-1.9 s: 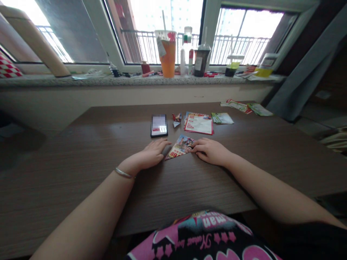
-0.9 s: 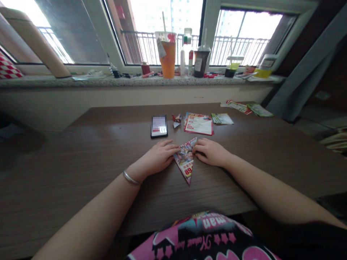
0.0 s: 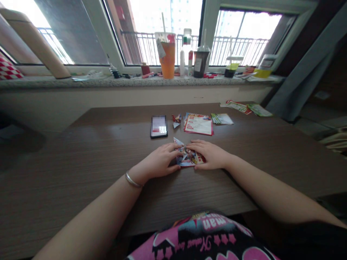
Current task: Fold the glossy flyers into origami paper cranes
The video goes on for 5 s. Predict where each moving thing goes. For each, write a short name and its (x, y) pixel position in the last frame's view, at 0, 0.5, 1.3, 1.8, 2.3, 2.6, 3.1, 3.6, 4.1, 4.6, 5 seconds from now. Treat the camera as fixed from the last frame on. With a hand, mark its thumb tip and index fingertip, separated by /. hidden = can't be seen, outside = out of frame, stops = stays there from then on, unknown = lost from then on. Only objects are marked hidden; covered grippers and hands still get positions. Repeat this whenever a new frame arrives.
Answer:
square glossy printed flyer: (186, 156) (186, 157) (184, 155) (185, 151) (188, 150) (188, 150) (189, 150) (186, 152) (185, 147) stops
left hand: (180, 167)/(185, 156) (180, 166)/(185, 149) (181, 155)/(178, 156) (178, 156)/(173, 144) (179, 158)/(183, 152) (180, 159)/(186, 157) (181, 168)/(184, 160) (177, 161)/(180, 154) (176, 154)/(176, 154) (172, 148)/(170, 143) (172, 150)/(173, 146)
right hand: (195, 169)/(186, 148) (194, 167)/(187, 153) (192, 168)/(188, 159) (196, 152)/(197, 152) (201, 144)/(204, 147) (200, 144)/(202, 141) (202, 153)/(189, 148) (195, 159)/(188, 152) (196, 155)/(191, 145) (198, 148)/(196, 139) (198, 149)/(194, 147)

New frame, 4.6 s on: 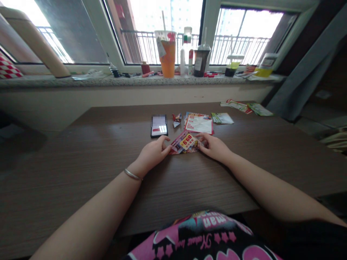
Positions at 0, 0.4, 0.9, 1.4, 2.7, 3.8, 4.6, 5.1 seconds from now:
left hand: (172, 147)/(170, 142) (172, 149)/(173, 145) (180, 155)/(185, 153) (179, 150)/(177, 153) (180, 149)/(177, 152) (174, 146)/(172, 148) (181, 153)/(181, 153) (178, 151)/(178, 152)
right hand: (199, 146)/(196, 138) (198, 148)/(194, 146) (191, 154)/(187, 153) (190, 152)/(189, 151) (195, 148)/(194, 149) (200, 144)/(197, 142) (188, 154)/(188, 153) (191, 151)/(191, 151)

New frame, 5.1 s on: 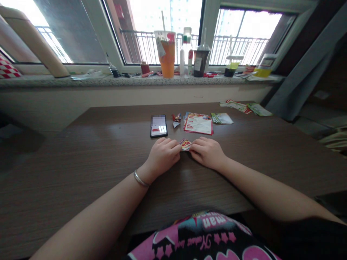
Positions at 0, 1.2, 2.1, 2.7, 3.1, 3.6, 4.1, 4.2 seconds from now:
square glossy printed flyer: (186, 146) (186, 143) (182, 160) (186, 155) (185, 151) stops
left hand: (178, 152)/(178, 152) (166, 144)/(166, 146) (172, 151)/(177, 144) (172, 159)/(183, 151) (176, 158)/(183, 152) (176, 158)/(181, 146) (174, 154)/(171, 132) (173, 154)/(171, 133)
right hand: (191, 151)/(191, 152) (198, 146)/(198, 148) (193, 155)/(191, 156) (192, 155)/(189, 149) (191, 162)/(189, 147) (192, 160)/(194, 151) (194, 154)/(196, 149) (195, 152)/(197, 148)

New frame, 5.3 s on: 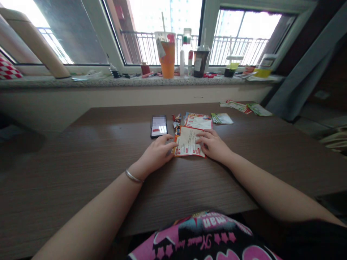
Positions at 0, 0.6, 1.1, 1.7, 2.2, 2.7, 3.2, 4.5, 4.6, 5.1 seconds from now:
square glossy printed flyer: (189, 143) (186, 147) (184, 148) stops
left hand: (172, 153)/(179, 146) (173, 150)/(178, 148) (180, 159)/(184, 157) (181, 161)/(184, 160) (184, 169)/(183, 162) (181, 155)/(179, 161) (178, 153)/(174, 157) (177, 152)/(173, 154) stops
right hand: (202, 145)/(196, 144) (195, 157)/(189, 152) (193, 162)/(187, 156) (193, 162)/(188, 160) (193, 157)/(191, 158) (192, 159)/(190, 160) (193, 156)/(191, 156) stops

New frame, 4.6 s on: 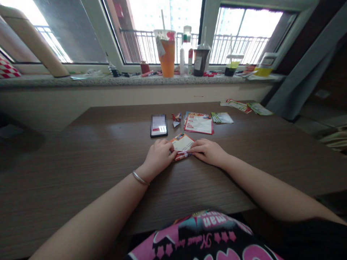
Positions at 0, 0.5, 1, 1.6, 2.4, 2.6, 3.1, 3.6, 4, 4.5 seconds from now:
left hand: (176, 152)/(172, 153) (176, 152)/(172, 152) (175, 151)/(173, 150) (175, 153)/(177, 154) (177, 153)/(176, 152) (181, 154)/(182, 155) (184, 158)/(188, 153) (185, 160)/(188, 154) (187, 162)/(193, 154) (187, 163)/(192, 154)
right hand: (193, 154)/(187, 153) (193, 154)/(189, 154) (192, 154)/(188, 153) (192, 153)/(188, 152) (192, 154)/(188, 152) (192, 154)/(188, 152) (199, 151)/(197, 152) (199, 151)/(197, 153) (200, 153)/(196, 154) (196, 156)/(194, 155)

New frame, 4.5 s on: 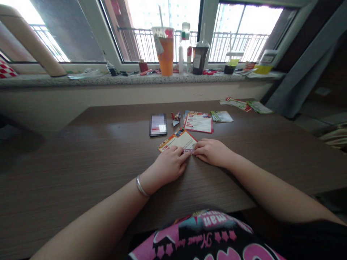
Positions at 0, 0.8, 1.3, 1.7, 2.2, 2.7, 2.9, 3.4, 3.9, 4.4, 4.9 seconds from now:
left hand: (186, 163)/(192, 154) (184, 164)/(192, 156) (183, 164)/(191, 157) (184, 164)/(191, 157) (184, 164)/(191, 157) (183, 164)/(191, 157) (184, 164)/(191, 157) (184, 164)/(191, 157) (185, 162)/(192, 155) (182, 163)/(187, 159) (175, 162)/(184, 158)
right hand: (195, 156)/(193, 155) (198, 154)/(194, 154) (205, 151)/(204, 154) (209, 151)/(206, 153) (210, 148)/(208, 150) (203, 149)/(208, 147) (206, 147)/(211, 146) (199, 152)/(197, 153) (196, 155)/(194, 157) stops

